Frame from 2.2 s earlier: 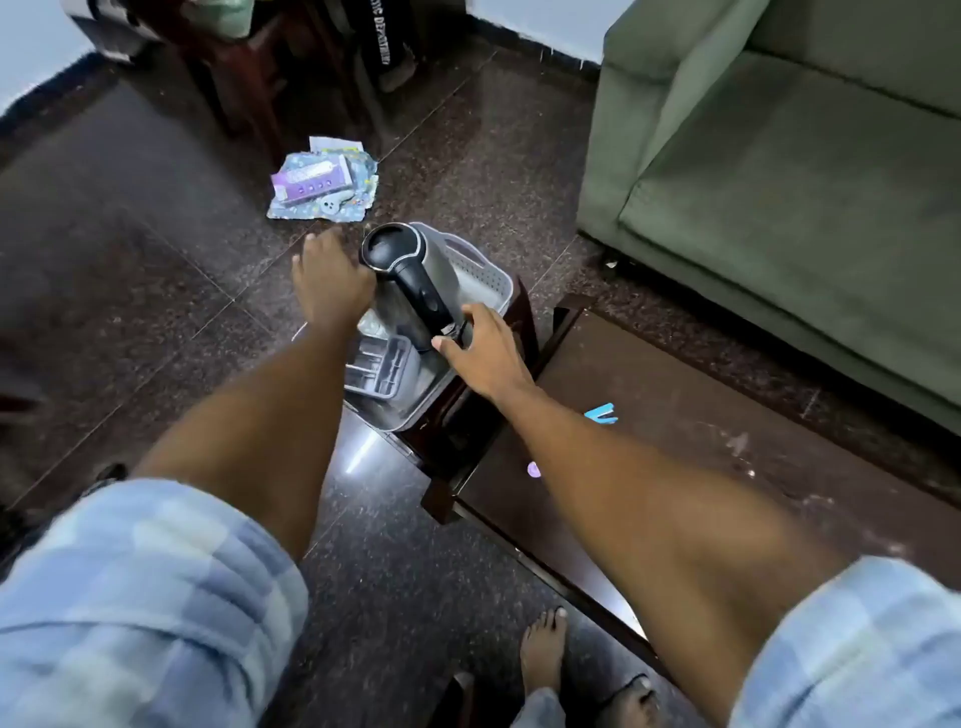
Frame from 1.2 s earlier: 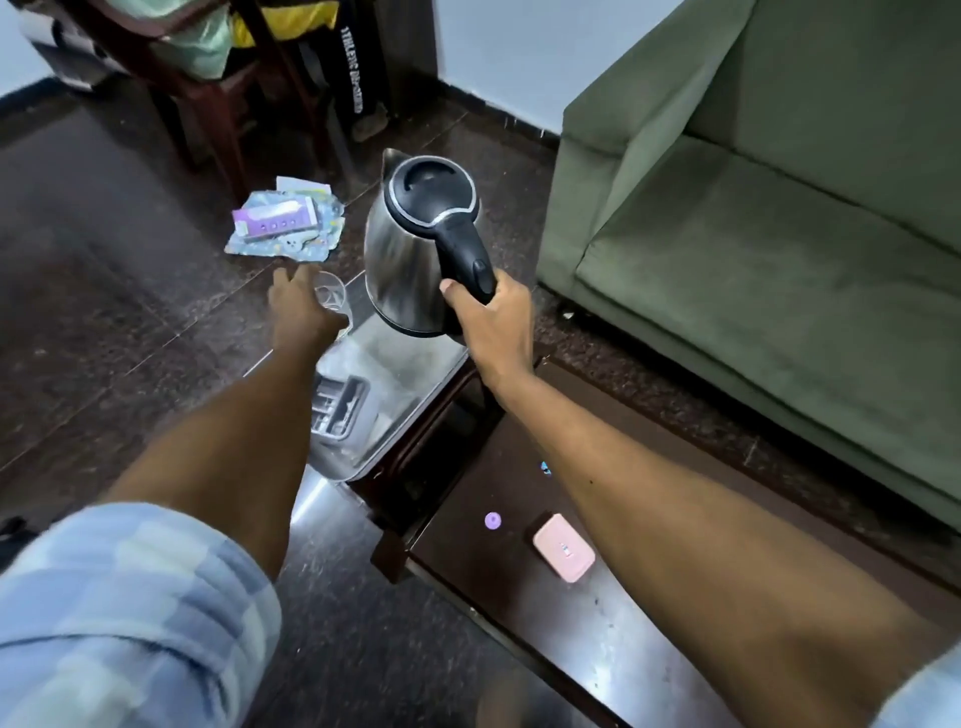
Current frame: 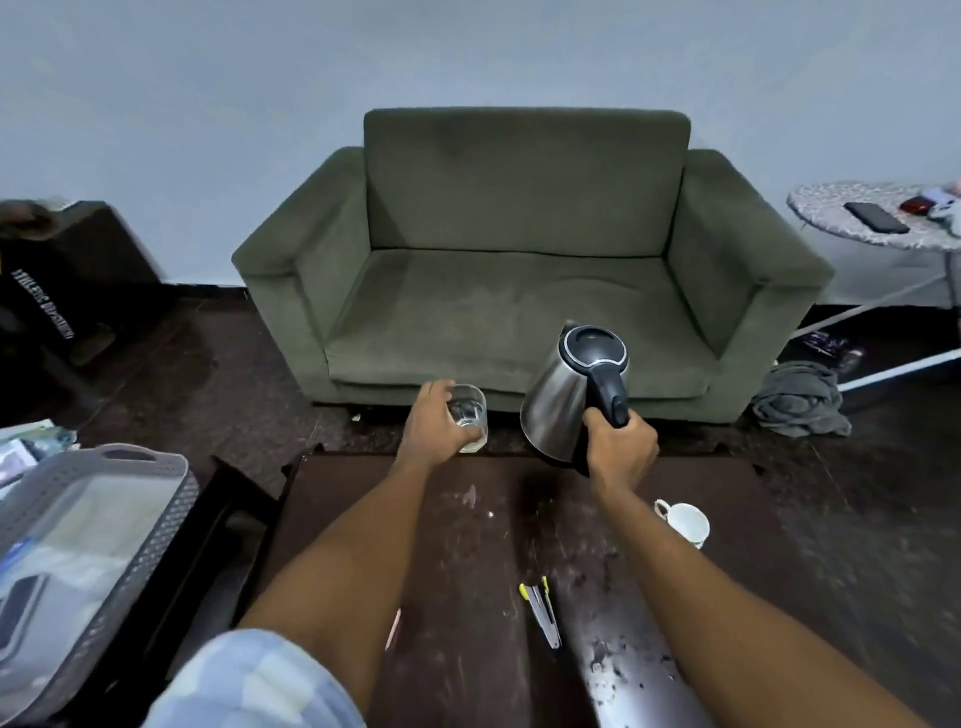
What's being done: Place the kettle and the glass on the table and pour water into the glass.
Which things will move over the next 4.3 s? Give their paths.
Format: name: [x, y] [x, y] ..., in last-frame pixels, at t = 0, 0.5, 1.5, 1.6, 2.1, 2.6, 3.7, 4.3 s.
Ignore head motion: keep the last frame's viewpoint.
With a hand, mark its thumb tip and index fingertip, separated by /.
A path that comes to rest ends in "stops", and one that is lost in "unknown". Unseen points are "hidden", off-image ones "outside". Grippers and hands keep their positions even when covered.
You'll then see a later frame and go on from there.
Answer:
steel electric kettle: [572, 396] [567, 502] [568, 509] [565, 515] [575, 531] [581, 531] [615, 521] [607, 530]
clear drinking glass: [467, 417] [469, 506] [485, 510] stops
left hand: [481, 434]/[454, 390] [486, 531]/[458, 476] [491, 542]/[472, 478] stops
right hand: [591, 414]/[600, 432] [585, 502]/[592, 522] [586, 476]/[608, 468] [580, 479]/[599, 472] [564, 483]/[581, 476] [566, 476]/[577, 471] [594, 457]/[601, 448] [586, 475]/[598, 465]

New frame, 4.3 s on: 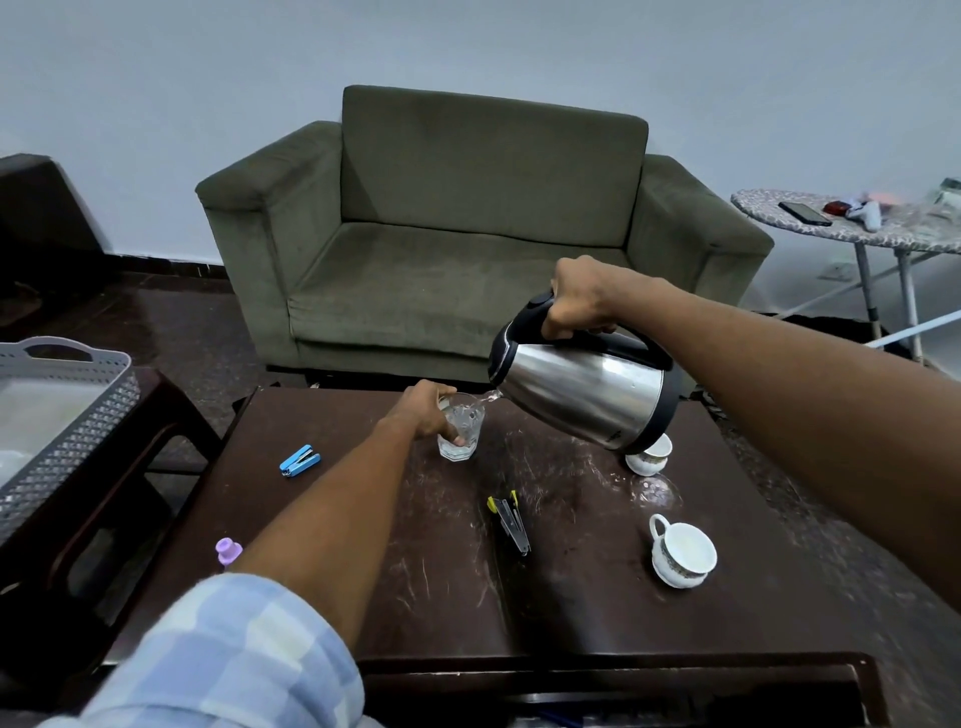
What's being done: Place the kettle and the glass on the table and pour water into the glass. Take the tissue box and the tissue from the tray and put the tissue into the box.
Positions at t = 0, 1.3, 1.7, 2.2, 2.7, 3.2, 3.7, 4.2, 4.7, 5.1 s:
clear drinking glass: [459, 428] [503, 412] stops
grey plastic tissue box: outside outside outside outside outside outside [248, 375] [420, 493] [403, 531] [417, 556]
ziplock bag with blue seal: outside outside outside outside outside outside outside [344, 368] [385, 402] [409, 441]
white folded tissue: hidden hidden hidden hidden hidden outside [144, 464] [350, 419] [376, 451] [401, 477]
left hand: [464, 450]/[449, 394] [514, 429]/[488, 381] [505, 420]/[465, 353] outside outside outside outside [314, 358]/[312, 350] [347, 390]/[354, 369] [416, 392]/[416, 394]
right hand: [564, 337]/[575, 329] [601, 398]/[601, 414] [597, 397]/[610, 413] [187, 388]/[194, 377] outside outside/[5, 379] [359, 382]/[375, 379] [445, 499]/[452, 494] [435, 474]/[421, 457] [422, 363]/[418, 390]

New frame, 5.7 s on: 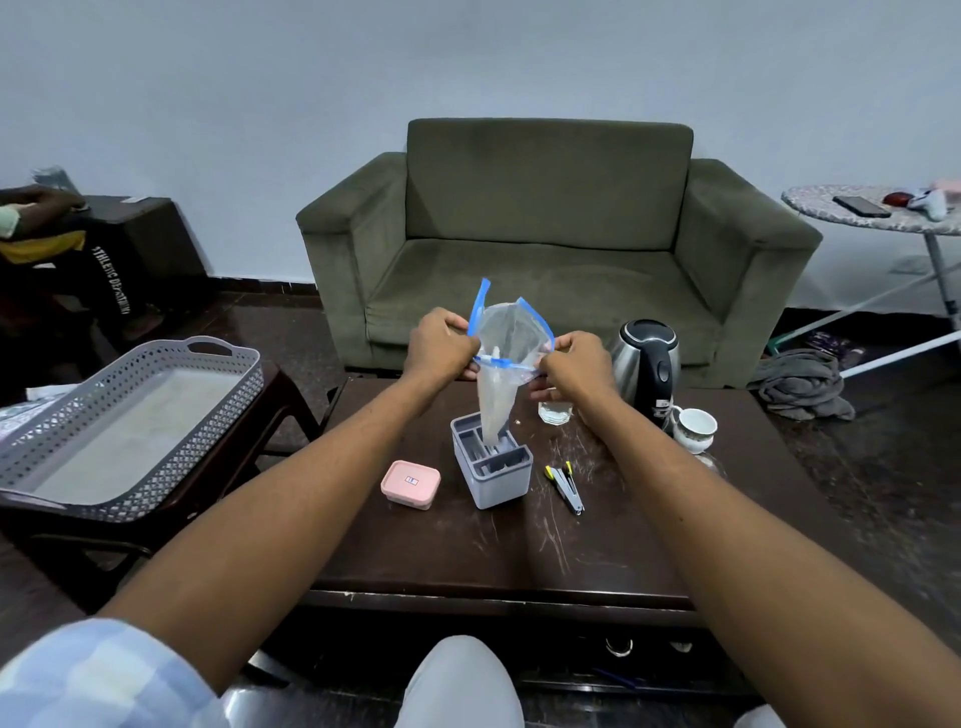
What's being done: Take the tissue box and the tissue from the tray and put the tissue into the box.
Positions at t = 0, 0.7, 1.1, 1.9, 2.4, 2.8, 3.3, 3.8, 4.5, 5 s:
grey plastic tissue box: [493, 461] [493, 461] [493, 461] [493, 461] [493, 461] [493, 461] [493, 461] [493, 461] [483, 407] [496, 408]
ziplock bag with blue seal: [503, 360] [497, 361] [509, 352] [395, 478] [395, 478] [395, 478] [395, 478] [395, 478] [395, 478] [414, 452]
white folded tissue: [495, 399] [441, 362] [473, 363] [544, 399] [501, 413] [506, 439] [498, 437] [504, 440] [485, 390] [495, 379]
left hand: [467, 346]/[467, 333] [533, 345]/[533, 326] [447, 337]/[455, 362] [476, 424]/[465, 356] [498, 434]/[485, 434] [481, 449]/[491, 436] [483, 462]/[478, 435] [502, 460]/[481, 425] [429, 440]/[445, 405] [409, 428]/[432, 427]
right hand: [550, 368]/[540, 367] [518, 368]/[513, 364] [517, 364]/[514, 366] [557, 379]/[561, 381] [530, 441]/[531, 430] [529, 460]/[517, 425] [516, 462]/[515, 461] [534, 430]/[538, 420] [503, 413]/[496, 413] [472, 411]/[475, 415]

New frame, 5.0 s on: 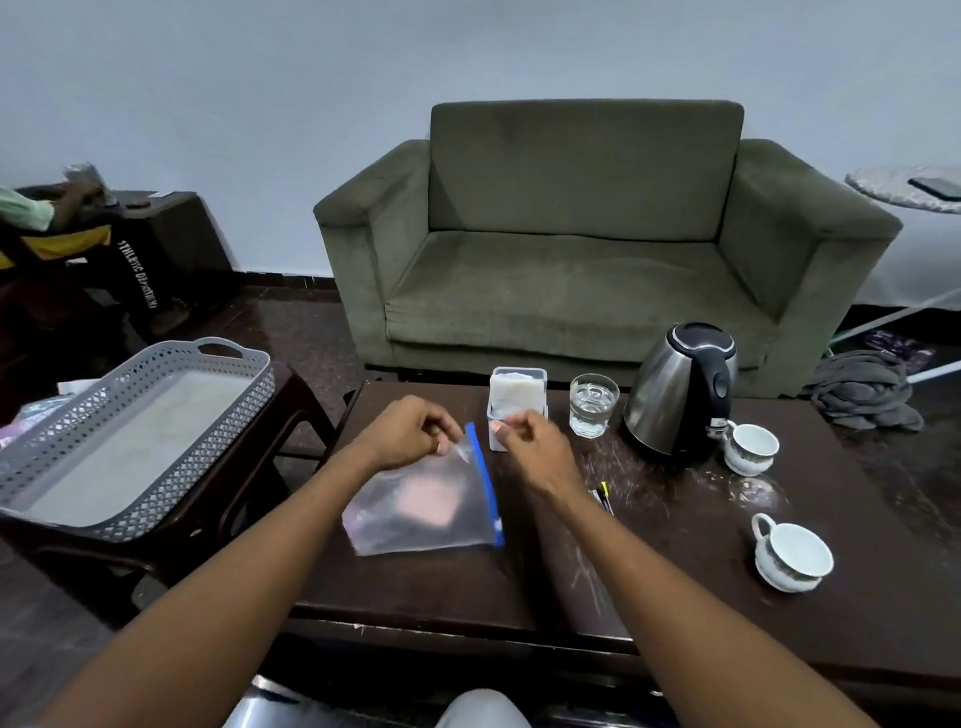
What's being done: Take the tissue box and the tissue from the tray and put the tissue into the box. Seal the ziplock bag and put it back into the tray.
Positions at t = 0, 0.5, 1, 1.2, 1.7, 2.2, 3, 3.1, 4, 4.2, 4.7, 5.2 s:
ziplock bag with blue seal: [426, 498] [616, 370] [773, 331] [762, 320] [777, 301] [812, 292] [828, 254] [824, 260] [780, 168] [799, 153] [627, 253] [107, 418]
left hand: [426, 447]/[452, 446] [505, 274]/[490, 237] [570, 250]/[575, 233] [565, 229]/[571, 226] [744, 176]/[752, 173] [629, 180]/[646, 171] [633, 247]/[643, 243] [637, 242]/[649, 237] [646, 220]/[585, 198] [636, 221]/[604, 207] [515, 214]/[514, 225] [81, 388]/[94, 380]
right hand: [496, 428]/[501, 432] [619, 327]/[620, 327] [702, 242]/[693, 260] [701, 230]/[690, 250] [727, 188]/[697, 216] [813, 173]/[766, 206] [651, 105]/[654, 117] [629, 141]/[638, 159] [746, 244]/[789, 199] [753, 238]/[785, 192] [655, 283]/[664, 291] [194, 439]/[221, 389]

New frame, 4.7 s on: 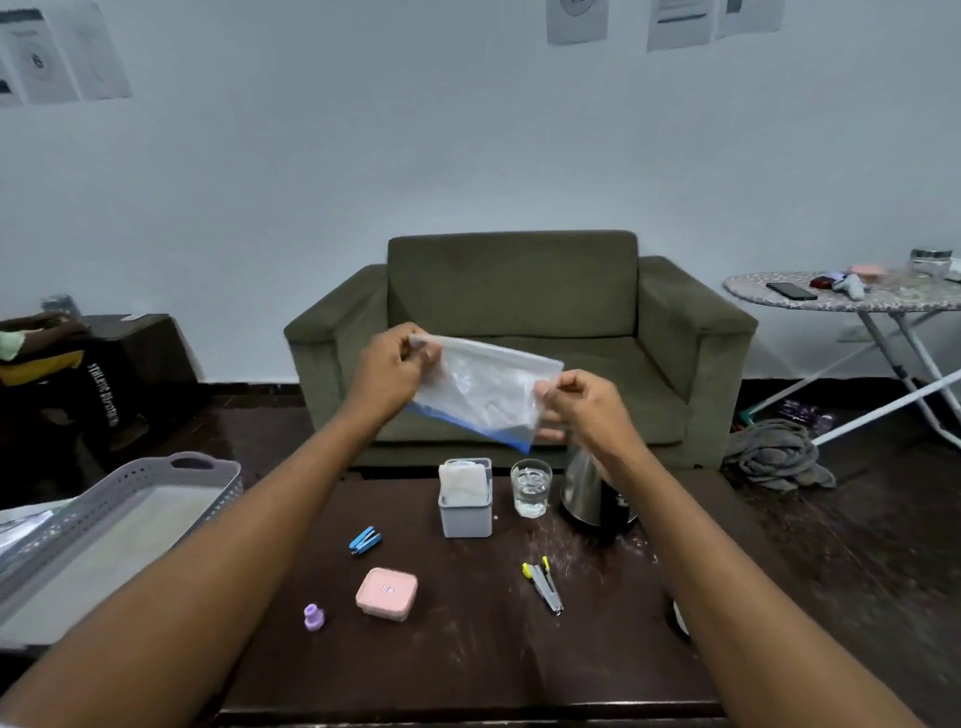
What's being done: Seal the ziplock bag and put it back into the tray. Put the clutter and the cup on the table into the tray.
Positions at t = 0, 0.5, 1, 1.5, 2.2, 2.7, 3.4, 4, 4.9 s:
ziplock bag with blue seal: [480, 390] [104, 532] [70, 609] [55, 611] stops
small pink box: [387, 593] [387, 593] [387, 593] [393, 595] [369, 515] [71, 566] [32, 595] stops
grey and yellow cutters: [542, 584] [542, 584] [542, 584] [524, 575] [477, 553] [104, 557] [115, 589] stops
small blue stapler: [365, 540] [365, 540] [365, 540] [365, 540] [365, 540] [365, 540] [363, 551] [143, 533] hidden
left hand: [433, 352]/[434, 359] [68, 510]/[79, 502] [55, 586]/[55, 568] [367, 616]/[401, 557] [376, 534]/[357, 511] [82, 571]/[40, 571] [316, 663]/[326, 630] [58, 600]/[49, 591] [604, 561]/[619, 558]
right hand: [535, 393]/[542, 398] [171, 548]/[198, 500] [100, 610]/[125, 589] [505, 576]/[535, 555] [471, 580]/[483, 588] [109, 571]/[127, 552] [375, 567]/[363, 536] [140, 546]/[159, 529] [678, 582]/[715, 566]

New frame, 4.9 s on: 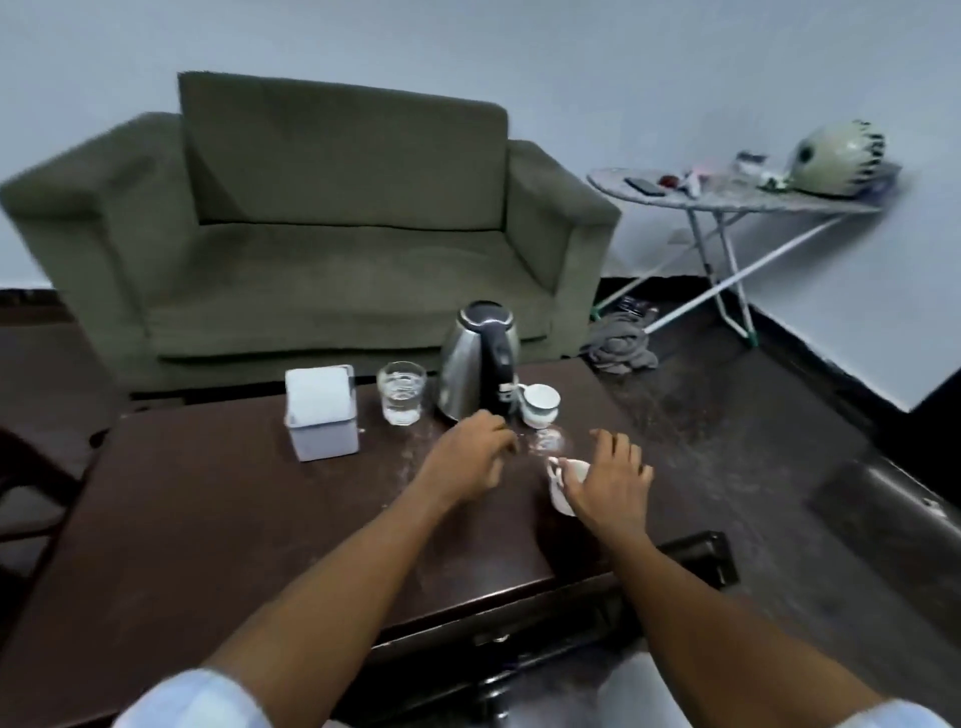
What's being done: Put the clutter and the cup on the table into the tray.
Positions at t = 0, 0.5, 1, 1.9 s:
white teacup: [539, 405] [546, 400] [579, 386] outside
white teacup: [569, 486] [569, 482] [542, 492] outside
left hand: [490, 458]/[505, 452] [541, 417]/[539, 410] [560, 404]/[559, 402] outside
right hand: [560, 466]/[593, 446] [553, 493]/[582, 469] [518, 504]/[540, 472] outside

